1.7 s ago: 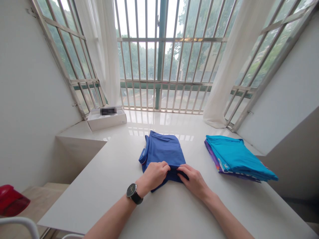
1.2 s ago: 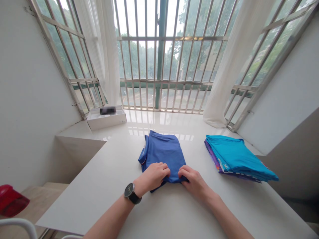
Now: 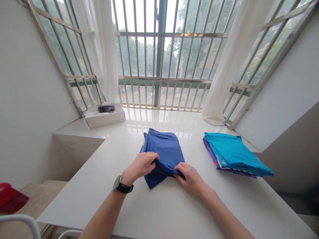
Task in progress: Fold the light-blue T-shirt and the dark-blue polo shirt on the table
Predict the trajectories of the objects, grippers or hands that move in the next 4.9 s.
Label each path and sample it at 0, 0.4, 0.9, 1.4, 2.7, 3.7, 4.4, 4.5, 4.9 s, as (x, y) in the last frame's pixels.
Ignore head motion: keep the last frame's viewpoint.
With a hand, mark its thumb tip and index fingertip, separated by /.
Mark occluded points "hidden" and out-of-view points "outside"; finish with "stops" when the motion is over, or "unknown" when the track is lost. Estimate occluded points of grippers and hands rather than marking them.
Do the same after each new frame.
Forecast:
dark-blue polo shirt: (163, 155) (164, 154) (163, 153) (162, 152) (163, 152) (162, 154) (162, 158) (162, 161) (167, 167)
left hand: (153, 163)/(159, 162) (155, 156)/(158, 154) (162, 163)/(158, 167) (160, 180)/(156, 176) (151, 161)/(150, 159) (157, 173)/(156, 171) (156, 165)/(149, 170) (154, 162)/(148, 166) (156, 166)/(147, 161)
right hand: (176, 174)/(175, 174) (171, 168)/(171, 168) (163, 171)/(161, 167) (167, 160)/(167, 165) (163, 169)/(161, 167) (170, 169)/(171, 171) (171, 180)/(174, 181) (168, 185)/(170, 186) (158, 194)/(155, 193)

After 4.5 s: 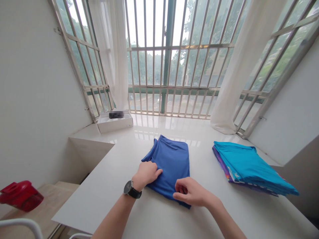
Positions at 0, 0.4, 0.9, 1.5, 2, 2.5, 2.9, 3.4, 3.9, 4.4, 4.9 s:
dark-blue polo shirt: (169, 169) (174, 175) (170, 172) (171, 181) (172, 184) (176, 177) (177, 173) (181, 170) stops
left hand: (162, 170)/(155, 174) (163, 174)/(154, 168) (154, 184)/(152, 166) (169, 178)/(162, 163) (172, 179)/(171, 162) (171, 162)/(171, 155) (181, 206)/(180, 181) (178, 205)/(180, 175) (177, 194)/(177, 187) (178, 183)/(176, 186) (177, 175)/(176, 181)
right hand: (176, 195)/(178, 196) (166, 204)/(163, 203) (197, 169)/(199, 173) (169, 214)/(168, 218) (174, 178)/(172, 179) (172, 179)/(176, 164) (176, 177)/(178, 163) (180, 174)/(181, 164) (182, 176)/(180, 178) (188, 182)/(184, 179) (188, 179)/(185, 180)

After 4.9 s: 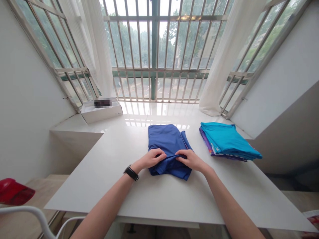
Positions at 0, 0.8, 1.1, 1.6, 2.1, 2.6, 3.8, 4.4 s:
left hand: (167, 154)/(166, 160) (162, 165)/(166, 165) (160, 164)/(164, 166) (173, 187)/(171, 164) (159, 176)/(166, 167) (160, 164)/(160, 167) (161, 176)/(165, 164) (163, 158)/(162, 162)
right hand: (177, 157)/(174, 158) (169, 167)/(167, 165) (172, 169)/(166, 162) (174, 157)/(170, 157) (173, 157)/(170, 157) (176, 158)/(170, 157) (171, 159)/(167, 161) (169, 159)/(168, 160)

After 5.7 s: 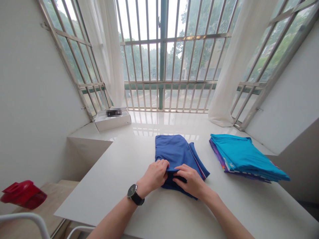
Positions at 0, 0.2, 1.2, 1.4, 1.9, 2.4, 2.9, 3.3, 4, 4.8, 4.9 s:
left hand: (163, 173)/(168, 170) (162, 173)/(168, 170) (165, 182)/(167, 180) (173, 187)/(166, 181) (189, 191)/(187, 181) (187, 183)/(186, 176) (182, 170)/(179, 171) (183, 171)/(180, 172) (188, 182)/(185, 176) (189, 193)/(196, 182) (191, 197)/(196, 183)
right hand: (175, 179)/(173, 178) (176, 176)/(174, 177) (176, 182)/(179, 185) (183, 178)/(184, 180) (202, 186)/(198, 181) (204, 183)/(200, 175) (195, 198)/(189, 184) (197, 184)/(193, 183) (195, 179)/(196, 182) (199, 191)/(192, 176) (196, 195)/(189, 178)

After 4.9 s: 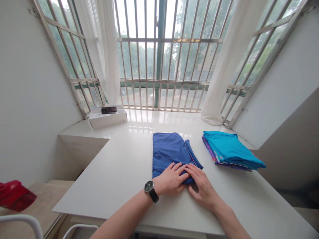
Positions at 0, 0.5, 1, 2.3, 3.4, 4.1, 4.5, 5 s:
left hand: (187, 186)/(191, 174) (182, 185)/(183, 168) (172, 172)/(176, 168) (160, 156)/(156, 159) (155, 158)/(161, 156) (158, 158)/(165, 159) (157, 161)/(166, 162) (159, 163)/(167, 164)
right hand: (191, 185)/(185, 170) (188, 182)/(184, 168) (186, 180)/(185, 167) (187, 159)/(191, 162) (187, 157)/(192, 166) (187, 157)/(192, 166) (187, 156)/(190, 160) (187, 155)/(191, 160)

